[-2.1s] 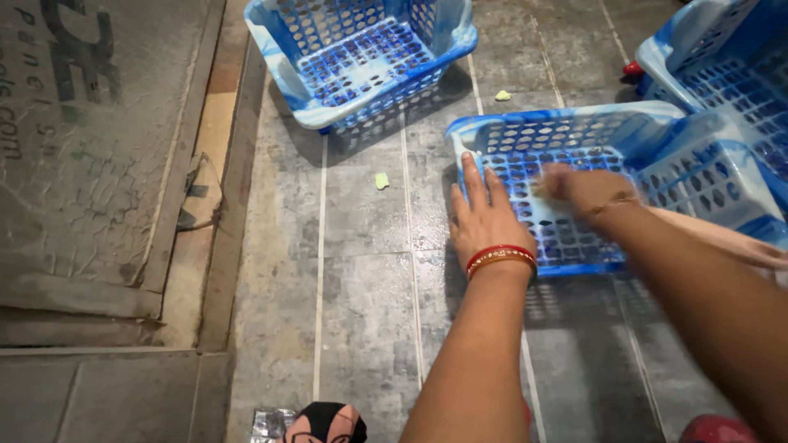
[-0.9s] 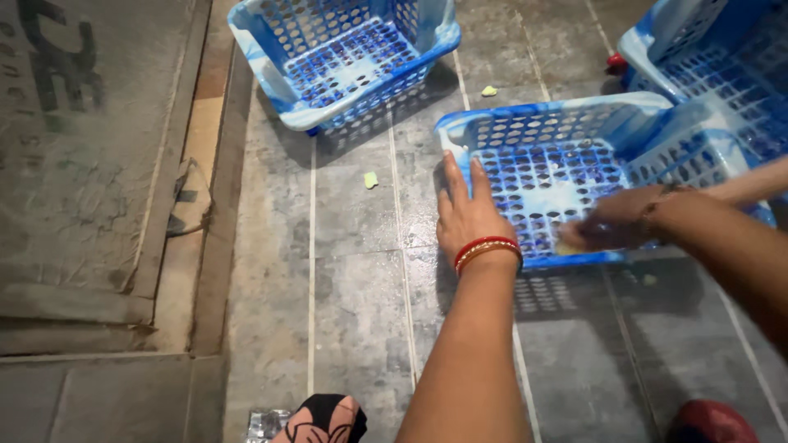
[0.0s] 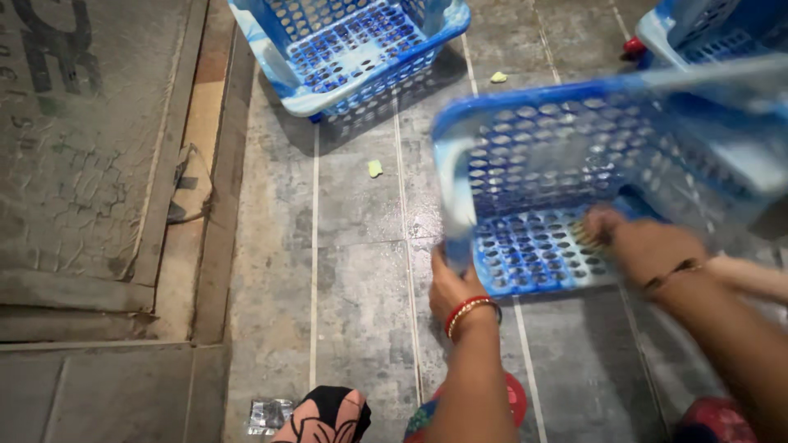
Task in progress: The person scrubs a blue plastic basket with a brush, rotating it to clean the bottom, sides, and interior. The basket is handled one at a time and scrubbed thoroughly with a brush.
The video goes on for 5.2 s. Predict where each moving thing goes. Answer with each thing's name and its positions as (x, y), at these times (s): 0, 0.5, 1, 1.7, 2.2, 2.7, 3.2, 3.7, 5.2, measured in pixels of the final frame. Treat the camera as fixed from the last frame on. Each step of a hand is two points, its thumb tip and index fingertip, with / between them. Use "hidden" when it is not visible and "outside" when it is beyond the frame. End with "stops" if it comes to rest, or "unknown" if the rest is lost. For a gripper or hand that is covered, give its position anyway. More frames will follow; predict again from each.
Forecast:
blue perforated plastic basket: (597, 178) (610, 192) (596, 184) (611, 130) (602, 121) (630, 113) (658, 118) (666, 116) (646, 112)
long-handled scrub brush with yellow bristles: (677, 258) (703, 277) (689, 283) (713, 222) (666, 231) (694, 226) (680, 249) (691, 258) (692, 240)
left hand: (471, 257)/(441, 245) (466, 277)/(453, 255) (460, 275)/(442, 249) (487, 147)/(459, 149) (577, 198)/(508, 153) (528, 186)/(538, 125) (535, 197)/(559, 136) (544, 189)/(564, 137) (547, 187)/(570, 126)
right hand: (617, 237)/(605, 221) (627, 244)/(631, 245) (620, 259)/(618, 249) (621, 206)/(646, 228) (581, 208)/(577, 206) (620, 206)/(617, 207) (596, 214)/(595, 208) (606, 236)/(581, 223) (637, 217)/(595, 192)

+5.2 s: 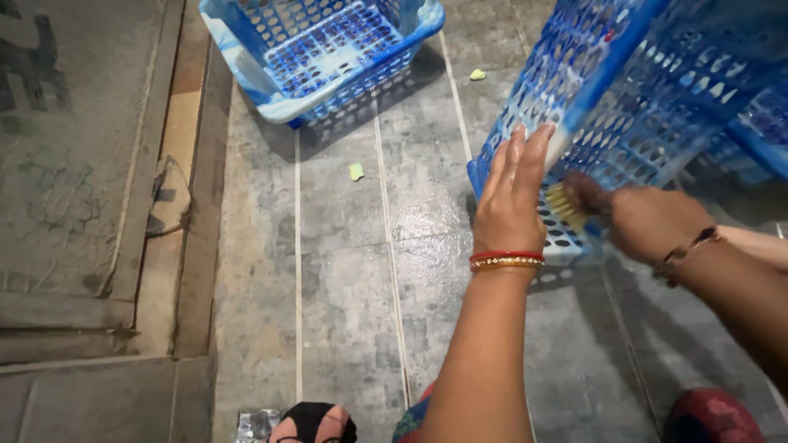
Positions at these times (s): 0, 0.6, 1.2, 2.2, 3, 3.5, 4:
blue perforated plastic basket: (622, 105) (589, 123) (582, 123) (588, 133) (606, 134) stops
long-handled scrub brush with yellow bristles: (677, 231) (670, 257) (677, 222) (618, 225) (683, 241) (708, 249) (710, 242)
left hand: (528, 184)/(546, 121) (454, 130)/(441, 73) (468, 198)/(434, 165) (469, 202)/(452, 174) (475, 202)/(457, 174) stops
right hand: (621, 210)/(578, 187) (615, 219)/(592, 206) (619, 196)/(616, 193) (553, 206)/(551, 202) (613, 216)/(613, 221) (625, 219)/(629, 224) (641, 219)/(644, 218)

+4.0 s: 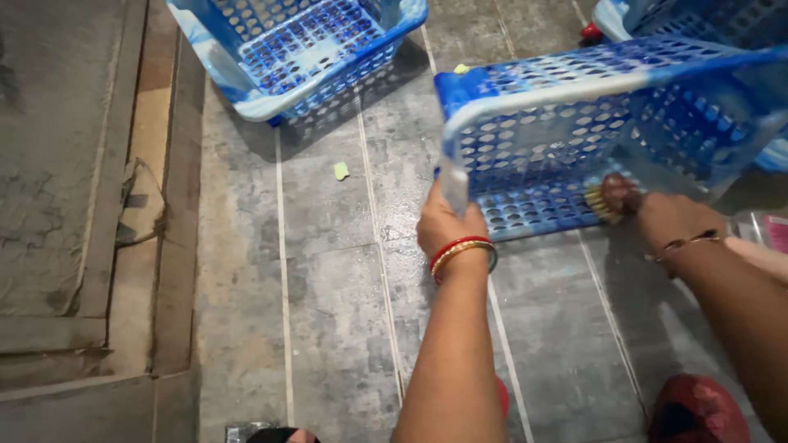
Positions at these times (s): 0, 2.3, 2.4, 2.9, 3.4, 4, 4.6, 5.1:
blue perforated plastic basket: (597, 133) hidden (678, 98) (668, 105) (650, 108) (643, 109) (634, 105) (640, 108)
long-handled scrub brush with yellow bristles: (702, 236) (657, 252) (638, 248) (661, 243) (610, 261) (615, 253) (645, 232) (634, 281)
right hand: (634, 214)/(636, 213) (583, 220)/(571, 194) (578, 220)/(568, 193) (599, 215)/(593, 209) (563, 222)/(565, 217) (559, 209)/(565, 211) (576, 202)/(576, 192) (555, 250)/(542, 225)

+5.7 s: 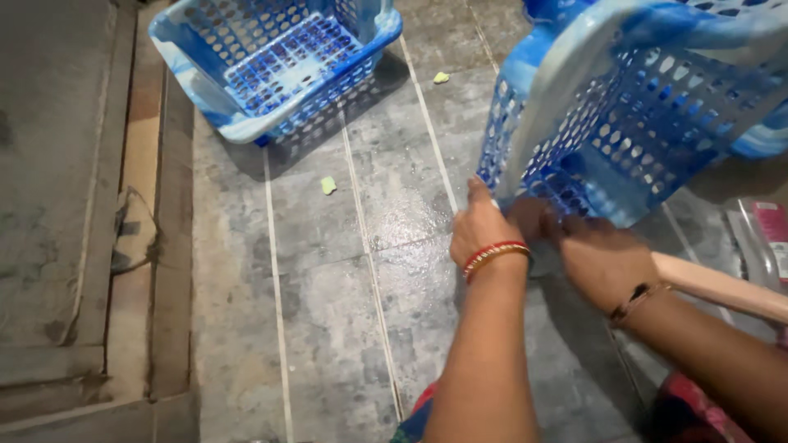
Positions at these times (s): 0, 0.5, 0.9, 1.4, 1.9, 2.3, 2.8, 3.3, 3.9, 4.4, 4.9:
blue perforated plastic basket: (622, 111) (536, 157) (529, 154) (533, 150) (540, 149) (538, 151) (539, 147) (547, 142) (550, 145) (551, 165) (578, 117)
long-handled scrub brush with yellow bristles: (640, 265) (665, 250) (579, 269) (621, 240) (660, 231) (640, 257) (633, 257) (588, 238) (627, 235) (664, 232) (650, 230)
left hand: (508, 209)/(468, 179) (481, 103)/(493, 92) (428, 132)/(440, 118) (452, 131)/(457, 123) (456, 130)/(461, 126) (456, 129)/(461, 127) (455, 128)/(462, 127) (460, 128)/(467, 130) (453, 111)/(464, 104) (449, 214)/(389, 208) (448, 167)/(418, 142)
right hand: (576, 247)/(557, 220) (595, 221)/(576, 216) (521, 246)/(523, 239) (552, 211)/(549, 207) (577, 213)/(580, 201) (567, 240)/(568, 234) (561, 242)/(563, 235) (528, 231)/(533, 228) (553, 218)/(554, 213) (607, 206)/(607, 209) (577, 217)/(563, 201)

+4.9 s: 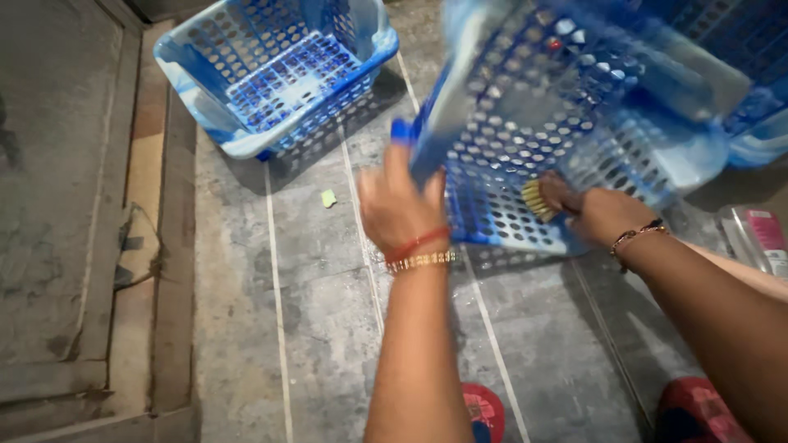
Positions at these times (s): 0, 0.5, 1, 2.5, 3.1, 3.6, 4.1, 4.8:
blue perforated plastic basket: (560, 129) (568, 115) (610, 104) (560, 96) (549, 112) (547, 116) (516, 182) (513, 172)
long-handled scrub brush with yellow bristles: (646, 236) (605, 253) (653, 249) (612, 262) (654, 250) (632, 240) (637, 251) (628, 248)
left hand: (440, 180)/(410, 157) (555, 75)/(591, 16) (554, 84)/(597, 40) (524, 48)/(540, 45) (475, 168)/(441, 123) (459, 124)/(441, 99) (438, 176)/(482, 129) (469, 159)/(499, 124)
right hand: (573, 225)/(560, 209) (531, 236)/(522, 219) (581, 221)/(588, 216) (555, 238)/(556, 235) (596, 213)/(596, 218) (558, 224)/(534, 208) (576, 227)/(570, 222) (558, 236)/(560, 228)

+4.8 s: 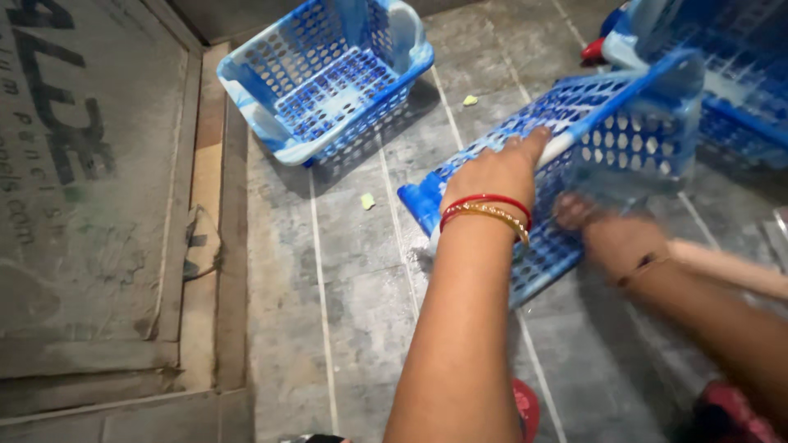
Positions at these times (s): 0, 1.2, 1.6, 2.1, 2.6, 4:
blue perforated plastic basket: (554, 172) (572, 212) (565, 211) stops
long-handled scrub brush with yellow bristles: (665, 250) (659, 250) (669, 209) (638, 185) (605, 208) (645, 222)
left hand: (512, 161)/(540, 129) (477, 184)/(488, 141) (438, 204)/(439, 182) (427, 204)/(437, 175) stops
right hand: (593, 238)/(594, 231) (586, 237)/(577, 228) (600, 215)/(598, 213) (571, 180)/(570, 179) (543, 204)/(541, 199) (575, 211)/(579, 212)

